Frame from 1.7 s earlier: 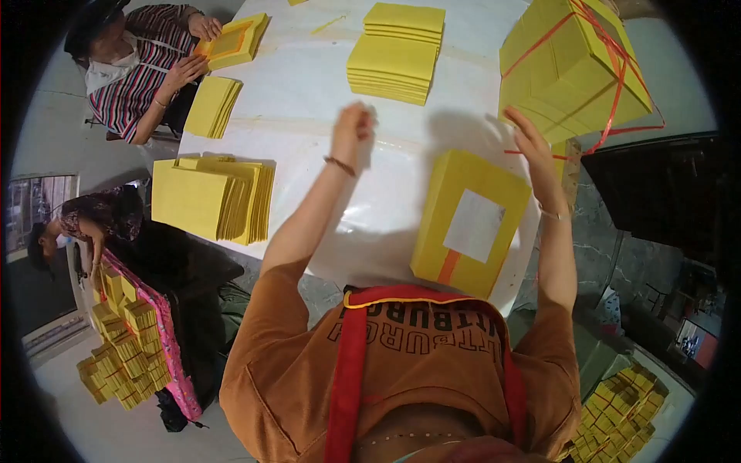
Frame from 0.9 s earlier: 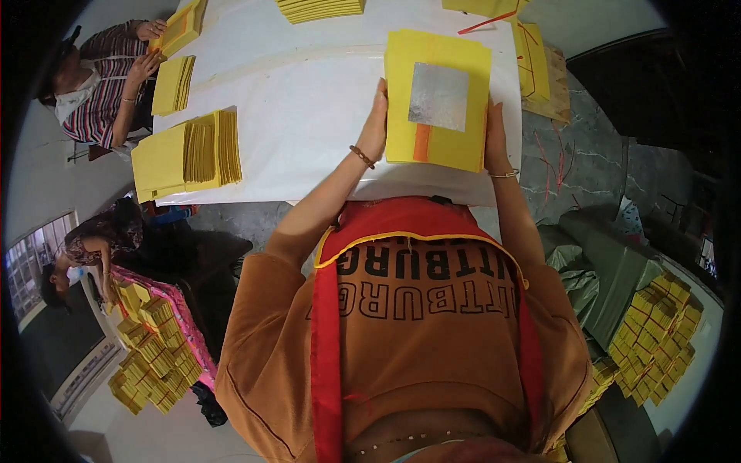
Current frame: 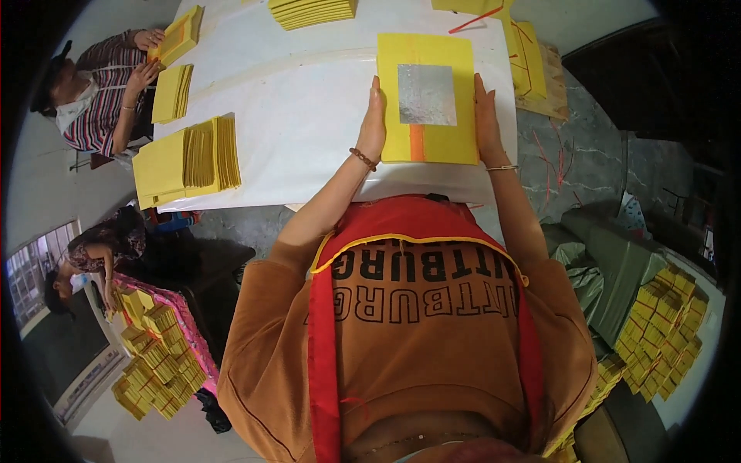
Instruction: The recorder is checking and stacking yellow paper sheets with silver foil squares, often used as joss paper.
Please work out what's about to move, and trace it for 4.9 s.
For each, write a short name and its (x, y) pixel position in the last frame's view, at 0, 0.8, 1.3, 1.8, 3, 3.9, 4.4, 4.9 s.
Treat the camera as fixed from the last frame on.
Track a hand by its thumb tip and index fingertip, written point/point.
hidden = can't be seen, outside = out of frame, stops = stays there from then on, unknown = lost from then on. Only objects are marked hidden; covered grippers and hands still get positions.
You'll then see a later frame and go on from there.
small batch of yellow joss paper: hidden hidden (428, 96) (427, 96) (427, 93) (429, 118) (427, 88) (429, 86)
left hand: (368, 87)/(378, 76) (406, 164)/(416, 130) (407, 146)/(402, 140) (400, 138)/(401, 140) (403, 128)/(398, 134) (389, 142)/(403, 132) (392, 94)/(381, 108) (392, 88)/(378, 76)
right hand: (494, 88)/(477, 75) (474, 129)/(458, 122) (476, 122)/(459, 126) (486, 118)/(460, 124) (477, 141)/(464, 117) (460, 155)/(456, 141) (461, 103)/(468, 84) (460, 101)/(468, 89)

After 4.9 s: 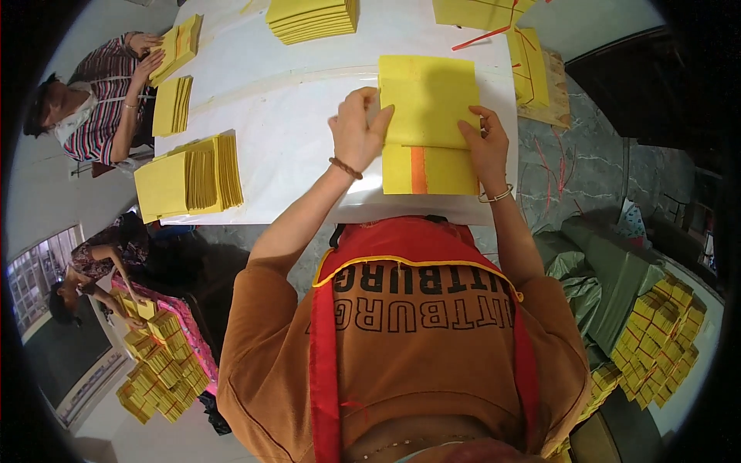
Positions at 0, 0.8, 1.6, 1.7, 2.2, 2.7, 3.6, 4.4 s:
small batch of yellow joss paper: (430, 113) (430, 113) (312, 92) (314, 99) stops
left hand: (392, 113)/(378, 99) (431, 168)/(439, 131) (314, 105)/(321, 84) (322, 118)/(325, 98) (334, 111)/(329, 95) (425, 205)/(428, 148) (410, 192)/(419, 169) (407, 159)/(404, 157)
right hand: (462, 124)/(470, 110) (440, 172)/(450, 135) (463, 169)/(461, 133) (464, 168)/(457, 138) (464, 162)/(456, 142) (480, 138)/(473, 109) (486, 160)/(461, 144) (490, 154)/(460, 148)

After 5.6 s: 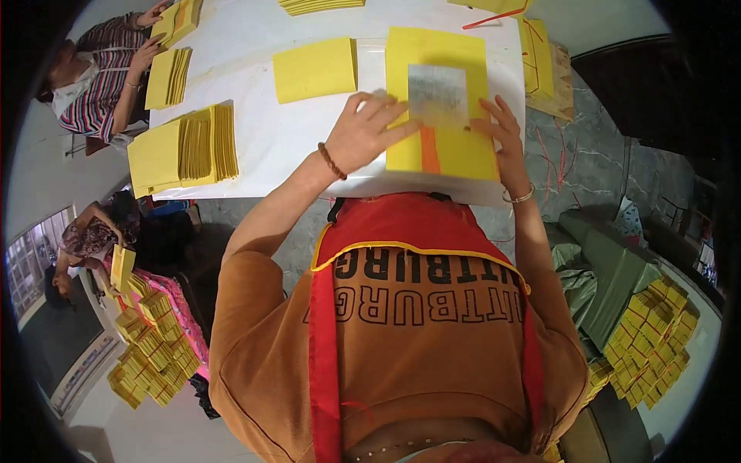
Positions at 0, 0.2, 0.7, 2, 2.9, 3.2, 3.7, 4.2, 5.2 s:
small batch of yellow joss paper: (439, 110) (433, 120) (433, 96) (432, 96) (314, 66) stops
left hand: (384, 122)/(416, 112) (391, 148)/(401, 137) (394, 92)/(388, 105) (432, 163)/(441, 117) (313, 88)/(325, 61) (318, 93)/(328, 69) (320, 100)/(328, 70) (330, 99)/(329, 65) (405, 137)/(405, 137)
right hand: (474, 136)/(473, 119) (466, 156)/(461, 141) (470, 117)/(477, 96) (446, 148)/(454, 118) (510, 124)/(502, 106) (497, 125)/(484, 113) (494, 124)/(482, 117) (479, 127)/(480, 113) (491, 114)/(476, 109)

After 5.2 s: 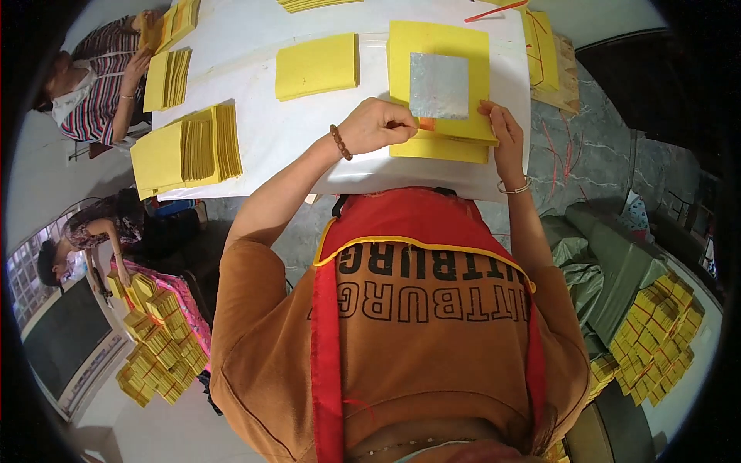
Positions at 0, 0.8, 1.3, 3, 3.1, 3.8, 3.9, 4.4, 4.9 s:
small batch of yellow joss paper: (439, 86) (439, 84) (441, 111) (437, 86) (437, 86) (388, 56) (330, 52) (317, 67) (312, 61)
left hand: (408, 133)/(409, 133) (408, 137)/(412, 129) (383, 129)/(413, 117) (435, 156)/(445, 111) (436, 156)/(445, 111) (365, 78)/(392, 44) (317, 77)/(336, 42) (318, 94)/(334, 64) (323, 92)/(334, 53)
right hand: (496, 108)/(481, 104) (478, 133)/(475, 118) (483, 144)/(481, 130) (465, 128)/(474, 105) (461, 137)/(468, 110) (502, 128)/(507, 105) (501, 126)/(504, 105) (489, 124)/(486, 110) (473, 128)/(475, 115)

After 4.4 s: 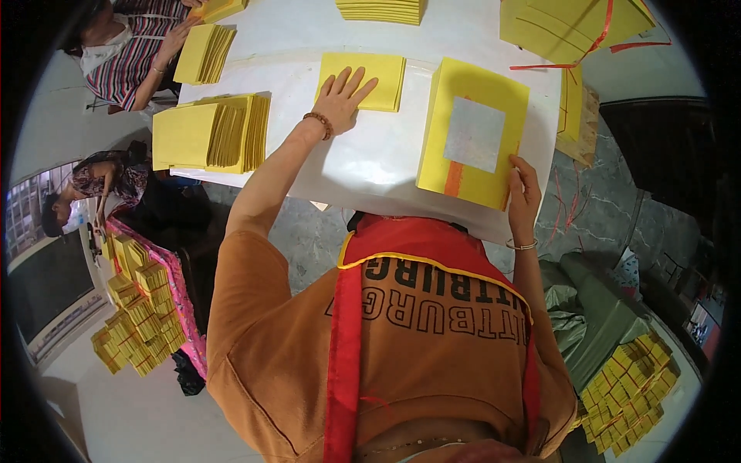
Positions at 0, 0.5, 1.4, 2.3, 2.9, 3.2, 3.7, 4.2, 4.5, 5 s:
left hand: (354, 106)/(377, 81) (361, 107)/(381, 72) (443, 168)/(444, 167) (425, 144)/(452, 131) (431, 146)/(427, 144) (435, 130)/(427, 134) (438, 126)/(428, 120) (462, 185)/(480, 151) (461, 186)/(475, 150) (462, 149)/(480, 130)
right hand: (512, 173)/(512, 159) (496, 173)/(501, 162) (517, 163)/(499, 159) (500, 169)/(503, 156) (505, 160)/(502, 152) (504, 140)/(510, 125) (499, 140)/(511, 127) (501, 135)/(507, 126) (478, 171)/(489, 149) (531, 164)/(523, 144)

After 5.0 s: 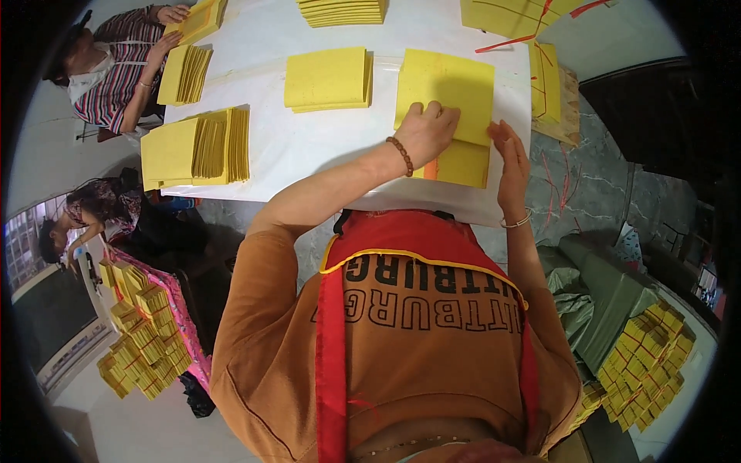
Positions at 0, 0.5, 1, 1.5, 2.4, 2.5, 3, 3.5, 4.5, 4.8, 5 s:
small batch of yellow joss paper: (445, 109) (325, 66) (333, 81) (331, 74) stops
left hand: (438, 135)/(453, 114) (317, 87)/(332, 61) (328, 108)/(347, 79) (341, 108)/(362, 75) (412, 159)/(413, 156) (412, 158)/(412, 156) (415, 154)/(411, 155) (417, 152)/(415, 154) (420, 152)/(414, 154) (412, 166)/(425, 141) (404, 135)/(428, 121)
right hand: (508, 139)/(498, 122) (513, 146)/(502, 134) (500, 149)/(496, 138) (472, 157)/(474, 142) (488, 144)/(472, 141) (492, 143)/(473, 142) (494, 153)/(475, 140) (484, 184)/(478, 139) (477, 174)/(476, 140) (479, 161)/(472, 145) (477, 156)/(472, 141)

